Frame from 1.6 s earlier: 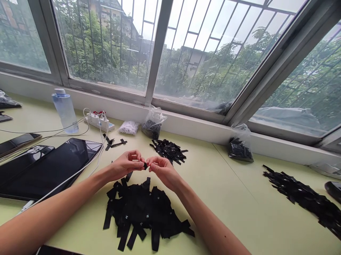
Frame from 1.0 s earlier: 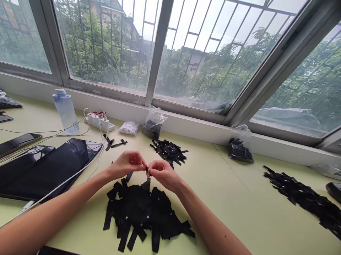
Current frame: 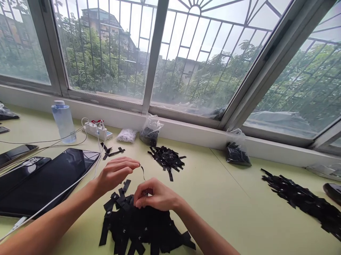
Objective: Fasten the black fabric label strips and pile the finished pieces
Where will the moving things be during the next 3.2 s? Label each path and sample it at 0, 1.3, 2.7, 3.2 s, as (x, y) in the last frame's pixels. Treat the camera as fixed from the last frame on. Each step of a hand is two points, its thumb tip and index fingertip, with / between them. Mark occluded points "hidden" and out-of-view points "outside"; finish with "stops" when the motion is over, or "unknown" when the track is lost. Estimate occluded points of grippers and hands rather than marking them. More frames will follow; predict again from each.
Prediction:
black fabric label strip: (143, 171) (146, 177) (150, 171) (151, 172)
left hand: (132, 173)/(132, 178) (137, 182)/(138, 186) (142, 172)/(142, 173) (143, 172)/(142, 173)
right hand: (136, 207)/(137, 207) (145, 172)/(145, 174) stops

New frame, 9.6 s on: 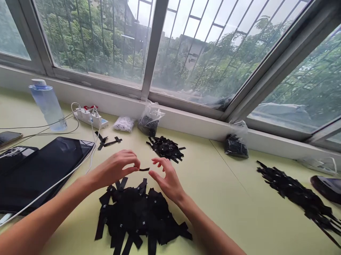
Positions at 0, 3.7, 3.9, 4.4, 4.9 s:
black fabric label strip: (144, 169) (198, 186) (156, 171) (152, 173) (154, 170)
left hand: (139, 169)/(138, 171) (143, 170)/(146, 170) (144, 170)/(148, 170) (145, 174)/(149, 174) (147, 177)/(147, 180)
right hand: (149, 171)/(151, 161) (168, 160)/(167, 161) (158, 166)/(158, 172) (156, 174)/(152, 177) (157, 173)/(153, 170)

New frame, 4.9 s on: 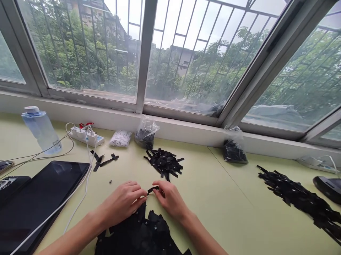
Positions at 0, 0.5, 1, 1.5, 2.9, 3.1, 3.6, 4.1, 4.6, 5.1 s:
black fabric label strip: (152, 189) (147, 189) (145, 190) (146, 189) (146, 190) (146, 190) (147, 188) (149, 191) stops
left hand: (145, 199)/(145, 202) (142, 196)/(143, 200) (142, 206)/(139, 208) (141, 219)/(139, 211) (143, 191)/(144, 195) (143, 189)/(144, 191) (142, 191)/(145, 188) (144, 199)/(144, 200) stops
right hand: (155, 192)/(152, 188) (157, 190)/(153, 190) (156, 191)/(153, 193) (157, 190)/(154, 193) (149, 196)/(146, 197) (150, 195)/(147, 197) (152, 194)/(149, 197) (151, 196)/(147, 199) stops

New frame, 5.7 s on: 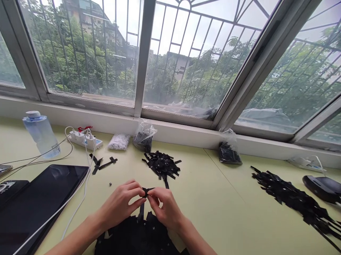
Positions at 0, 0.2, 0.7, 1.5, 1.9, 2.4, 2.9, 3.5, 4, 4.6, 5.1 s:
left hand: (145, 199)/(145, 201) (145, 199)/(145, 201) (144, 197)/(145, 200) (143, 195)/(144, 199) (144, 197)/(144, 200) (144, 197)/(143, 201) (143, 195)/(142, 199) (143, 195)/(141, 201) (146, 199)/(145, 204) (146, 198)/(149, 202) (146, 193)/(149, 195)
right hand: (150, 198)/(147, 201) (150, 198)/(147, 201) (149, 198)/(147, 202) (149, 195)/(147, 200) (150, 197)/(148, 201) (150, 198)/(150, 204) (150, 196)/(149, 201) (150, 194)/(148, 194) (150, 196)/(146, 197) stops

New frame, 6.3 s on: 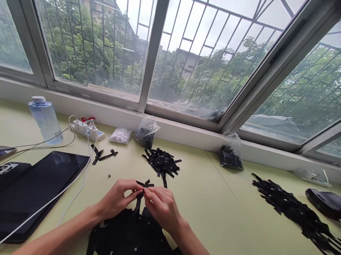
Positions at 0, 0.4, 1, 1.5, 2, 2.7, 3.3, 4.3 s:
black fabric label strip: (149, 185) (149, 185) (149, 187) (143, 181) (146, 184) (144, 179) (145, 181) hidden
black fabric label strip: (141, 183) (141, 184) (140, 185) (138, 184) (135, 188) stops
left hand: (143, 192)/(147, 196) (140, 193)/(146, 196) (141, 194)/(144, 197) (135, 185)/(139, 187) (134, 182)/(135, 186) (132, 185)/(132, 190) (132, 186)/(133, 191) (132, 184)/(134, 188)
right hand: (147, 196)/(142, 193) (147, 195)/(143, 195) (143, 194)/(142, 198) (151, 188)/(148, 191) (155, 185)/(152, 189) (145, 192)/(142, 192) (150, 187)/(148, 188) (143, 191)/(140, 189)

